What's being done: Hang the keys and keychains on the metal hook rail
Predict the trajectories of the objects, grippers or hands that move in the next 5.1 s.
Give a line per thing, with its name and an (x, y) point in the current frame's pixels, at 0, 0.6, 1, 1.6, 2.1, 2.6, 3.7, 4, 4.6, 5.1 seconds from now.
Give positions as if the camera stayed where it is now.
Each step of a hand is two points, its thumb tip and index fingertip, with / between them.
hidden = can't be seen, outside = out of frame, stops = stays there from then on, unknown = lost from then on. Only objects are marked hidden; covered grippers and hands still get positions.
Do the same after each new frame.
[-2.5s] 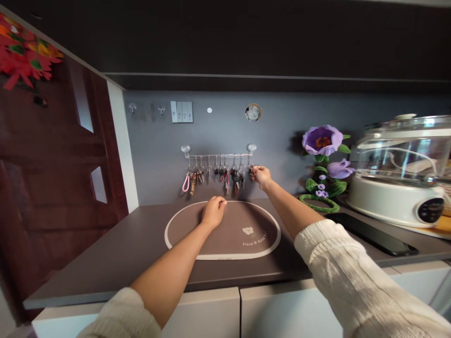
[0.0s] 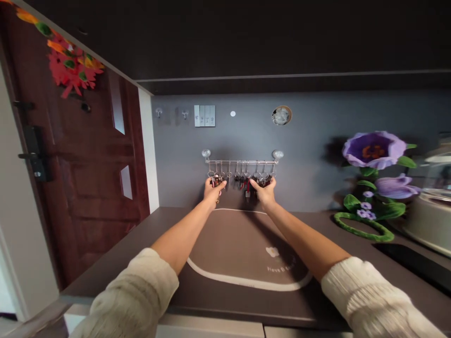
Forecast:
keychain with pink loop strap: (213, 182) (212, 176) (220, 171) (223, 227) hidden hidden hidden (223, 228) stops
keychain with brown leather strap: hidden (257, 189) (262, 190) (277, 234) stops
small bunch of keys: (268, 180) (273, 175) (266, 169) (260, 223) (260, 223) (260, 223) hidden hidden hidden hidden
left hand: (227, 181)/(216, 178) (224, 170)/(214, 171) (235, 176)/(224, 165) (221, 249)/(231, 215) (228, 248)/(232, 222) (228, 246)/(231, 221) (208, 192)/(205, 222) (197, 206)/(199, 235) (209, 204)/(210, 229) (222, 216)/(221, 220)
right hand: (251, 179)/(270, 175) (262, 168)/(274, 168) (253, 168)/(261, 161) (233, 188)/(250, 174) (234, 181)/(251, 174) unknown

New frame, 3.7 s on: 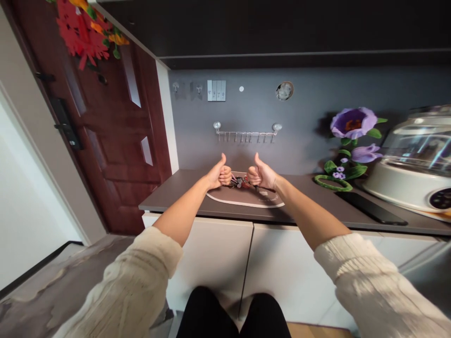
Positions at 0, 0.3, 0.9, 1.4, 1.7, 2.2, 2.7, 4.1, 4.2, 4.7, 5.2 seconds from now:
left hand: (223, 152)/(221, 172) (214, 163)/(216, 182) (223, 162)/(223, 178) (231, 172)/(230, 175) (232, 183)/(232, 184) (229, 182)/(231, 184) (228, 174)/(228, 176) (227, 170)/(230, 169) (227, 171)/(230, 168) (233, 176)/(235, 175) (235, 173)/(234, 175)
right hand: (257, 153)/(257, 173) (266, 165)/(264, 184) (262, 163)/(257, 182) unknown

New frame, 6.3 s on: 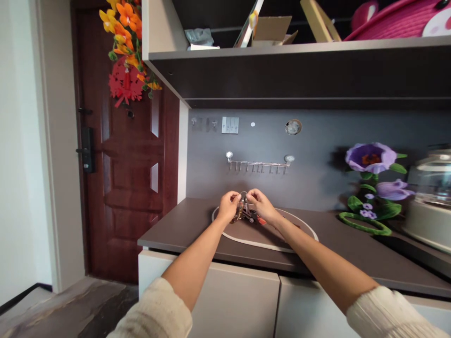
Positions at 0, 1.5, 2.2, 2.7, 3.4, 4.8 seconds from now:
keychain with tan wooden pendant: (239, 209) hidden (227, 183) stops
left hand: (239, 195)/(240, 197) (218, 195)/(221, 195) (228, 198)/(230, 199) (241, 215)/(242, 216) (241, 214)/(241, 219) (236, 200)/(238, 203)

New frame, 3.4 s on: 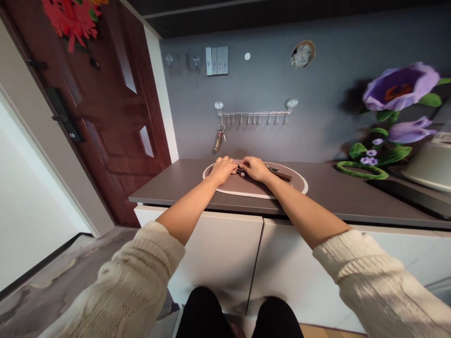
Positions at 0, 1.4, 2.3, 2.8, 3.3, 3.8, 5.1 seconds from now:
small ring of metal keys: hidden (232, 167) (233, 166) (234, 162) (234, 139) (228, 130) hidden
left hand: (235, 169)/(234, 174) (229, 156)/(231, 158) (231, 155)/(232, 158) (224, 155)/(228, 157) (225, 158)/(226, 161) (225, 160)/(227, 163) (227, 161)/(227, 163)
right hand: (240, 165)/(239, 167) (235, 165)/(234, 166) (234, 160)/(237, 163) (238, 157)/(239, 159) (236, 137)/(238, 139) (233, 122)/(232, 124) unknown

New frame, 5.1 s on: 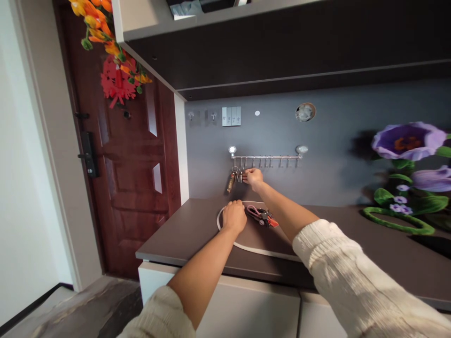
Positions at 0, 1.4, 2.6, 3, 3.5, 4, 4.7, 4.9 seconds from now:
keychain with pink loop strap: (254, 211) hidden hidden hidden (257, 210) (261, 209) stops
left hand: (242, 206)/(241, 208) (255, 212)/(260, 212) (252, 207)/(251, 209) (254, 202)/(253, 202) (256, 200)/(254, 199) (256, 200)/(255, 199) (259, 210)/(259, 201) (263, 212)/(261, 202)

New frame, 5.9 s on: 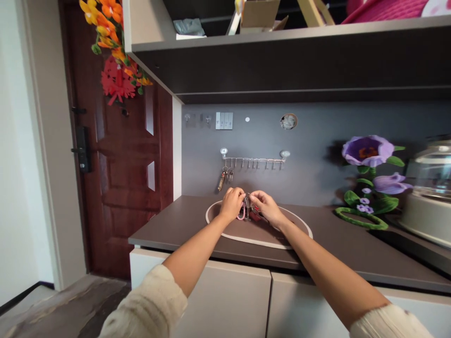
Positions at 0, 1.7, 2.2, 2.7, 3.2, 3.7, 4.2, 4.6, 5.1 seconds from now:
keychain with pink loop strap: (242, 210) hidden (232, 179) stops
left hand: (243, 194)/(244, 196) (228, 193)/(229, 195) (229, 193)/(231, 195) (234, 197)/(235, 199) (235, 206)/(238, 208) (234, 211)/(236, 214) (235, 207)/(235, 209) (237, 203)/(237, 204) (240, 202)/(238, 202)

